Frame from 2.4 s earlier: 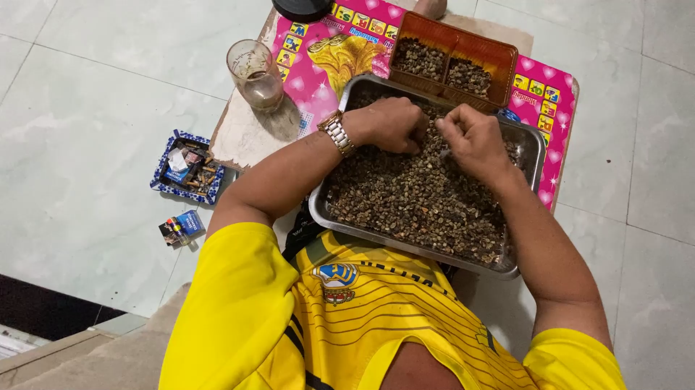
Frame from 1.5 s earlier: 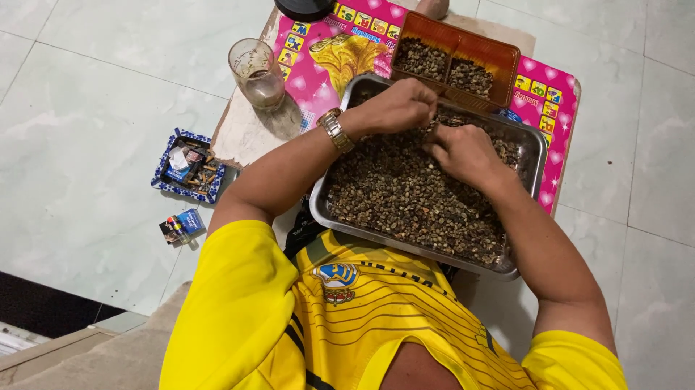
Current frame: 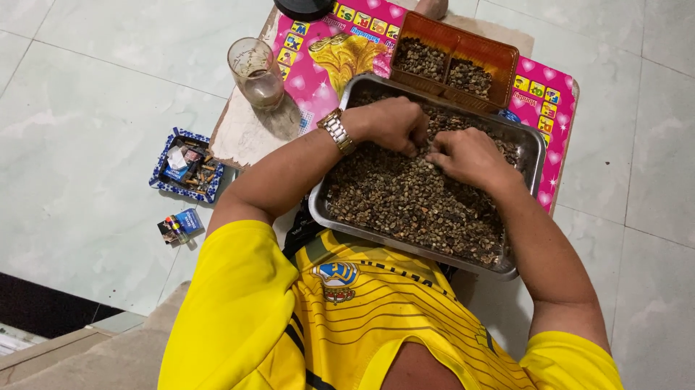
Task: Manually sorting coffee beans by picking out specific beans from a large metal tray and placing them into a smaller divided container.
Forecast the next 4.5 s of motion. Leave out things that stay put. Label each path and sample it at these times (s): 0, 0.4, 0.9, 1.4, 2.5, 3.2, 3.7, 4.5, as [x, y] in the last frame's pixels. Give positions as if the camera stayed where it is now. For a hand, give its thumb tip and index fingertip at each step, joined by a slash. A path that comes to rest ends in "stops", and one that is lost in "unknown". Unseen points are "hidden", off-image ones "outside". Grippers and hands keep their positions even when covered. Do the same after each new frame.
left hand: [415, 152]/[417, 145] [413, 139]/[408, 142] [429, 117]/[424, 124] [420, 130]/[420, 127] [428, 102]/[421, 106] [415, 137]/[414, 140] [412, 138]/[403, 138] [411, 150]/[407, 144]
right hand: [437, 159]/[441, 158] [437, 149]/[441, 150] [432, 161]/[437, 159] [428, 159]/[435, 156] [429, 158]/[431, 150] [428, 156]/[425, 152] [435, 139]/[438, 136] [425, 162]/[426, 158]

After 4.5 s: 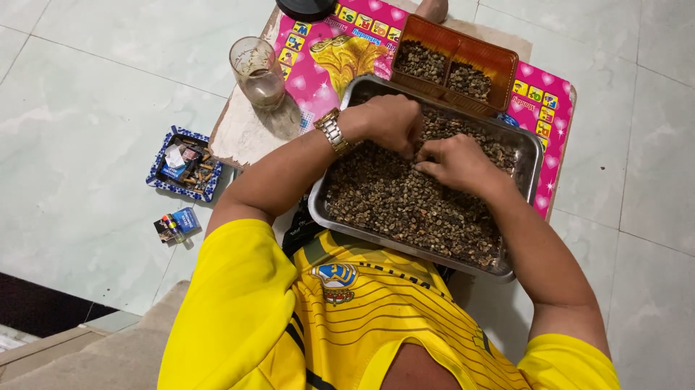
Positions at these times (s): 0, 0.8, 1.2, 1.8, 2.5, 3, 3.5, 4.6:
left hand: [411, 153]/[406, 147] [429, 127]/[417, 130] [428, 96]/[421, 105] [474, 27]/[457, 54] [410, 171]/[424, 162] [433, 133]/[434, 134] [435, 122]/[428, 122] [422, 142]/[421, 139]
right hand: [424, 166]/[425, 162] [468, 121]/[459, 122] [452, 120]/[456, 141] [489, 56]/[484, 66] [438, 188]/[438, 167] [452, 144]/[452, 151] [453, 125]/[448, 120] [436, 148]/[435, 147]

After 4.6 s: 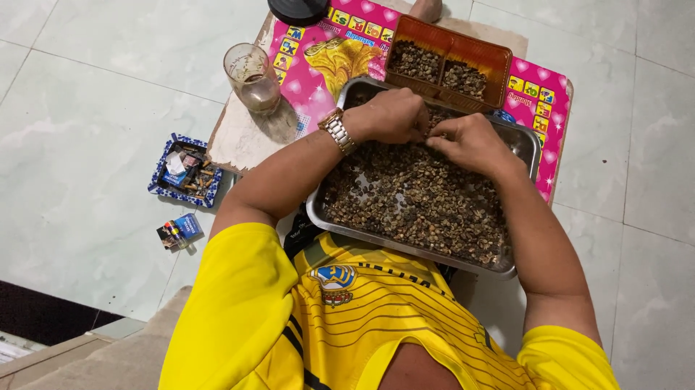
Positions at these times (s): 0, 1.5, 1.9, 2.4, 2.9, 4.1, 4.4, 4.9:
left hand: [419, 139]/[418, 136] [418, 140]/[417, 137] [414, 143]/[410, 140] [428, 127]/[422, 127] [424, 137]/[424, 132] [431, 125]/[422, 129] [410, 149]/[412, 148] [429, 105]/[421, 115]
right hand: [433, 145]/[432, 143] [429, 150]/[431, 147] [440, 134]/[444, 142] [434, 156]/[435, 145] [446, 127]/[447, 127] [446, 125]/[447, 136] [450, 128]/[444, 120] [434, 151]/[434, 152]

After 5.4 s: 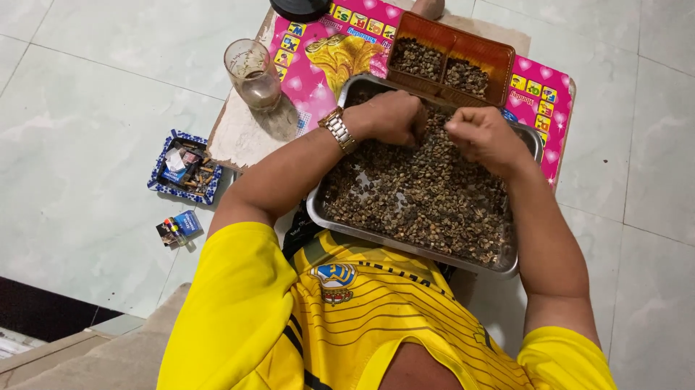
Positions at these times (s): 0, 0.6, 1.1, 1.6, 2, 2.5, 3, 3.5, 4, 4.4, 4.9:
left hand: [416, 145]/[415, 138] [419, 134]/[418, 136] [440, 115]/[438, 119] [444, 121]/[442, 122] [474, 50]/[442, 74] [461, 23]/[448, 62] [443, 90]/[427, 113] [421, 160]/[411, 145] [418, 138]/[419, 143] [421, 131]/[413, 138] [409, 151]/[410, 146]
right hand: [449, 125]/[452, 134] [439, 143]/[436, 141] [450, 126]/[446, 126] [447, 115]/[448, 131] [465, 107]/[453, 114] [502, 83]/[508, 50] outside/[492, 389] [438, 167]/[440, 149] [435, 150]/[435, 150] [443, 143]/[439, 141] [444, 151]/[430, 143]

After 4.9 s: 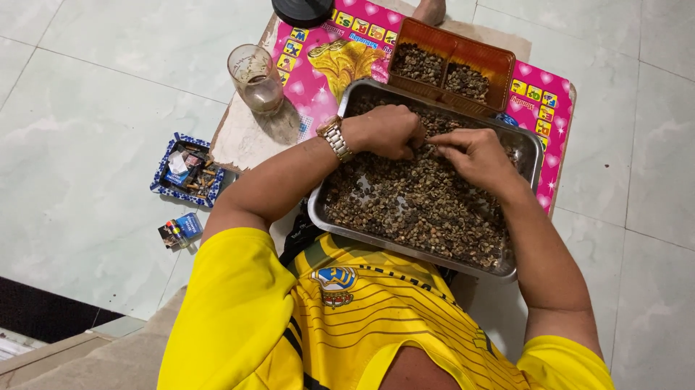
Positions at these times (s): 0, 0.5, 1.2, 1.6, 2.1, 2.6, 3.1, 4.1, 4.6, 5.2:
left hand: [410, 152]/[411, 147] [435, 119]/[421, 128] [427, 147]/[426, 148] [425, 118]/[422, 122] [413, 151]/[410, 151] [426, 130]/[422, 140] [412, 150]/[408, 149] [423, 124]/[412, 132] [411, 158]/[409, 153] [417, 152]/[415, 150]
right hand: [445, 152]/[431, 143] [446, 145]/[439, 145] [444, 139]/[449, 143] [458, 127]/[456, 124] [428, 169]/[431, 166] [464, 127]/[462, 127] [428, 167]/[429, 164] [452, 127]/[455, 141] [430, 166]/[431, 164] [430, 164]/[433, 161]

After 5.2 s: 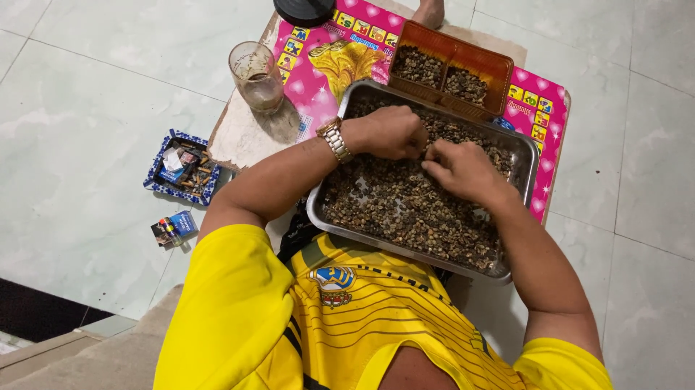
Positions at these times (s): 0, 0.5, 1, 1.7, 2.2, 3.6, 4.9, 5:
left hand: [417, 155]/[414, 153] [431, 129]/[418, 138] [413, 173]/[410, 168] [417, 178]/[418, 166] [425, 152]/[426, 153] [432, 142]/[427, 146] [429, 144]/[427, 144] [432, 135]/[424, 142]
right hand: [428, 167]/[431, 165] [469, 134]/[464, 131] [423, 176]/[428, 173] [462, 152]/[455, 148] [433, 173]/[434, 162] [432, 161]/[441, 166] [432, 177]/[435, 169] [433, 176]/[434, 172]

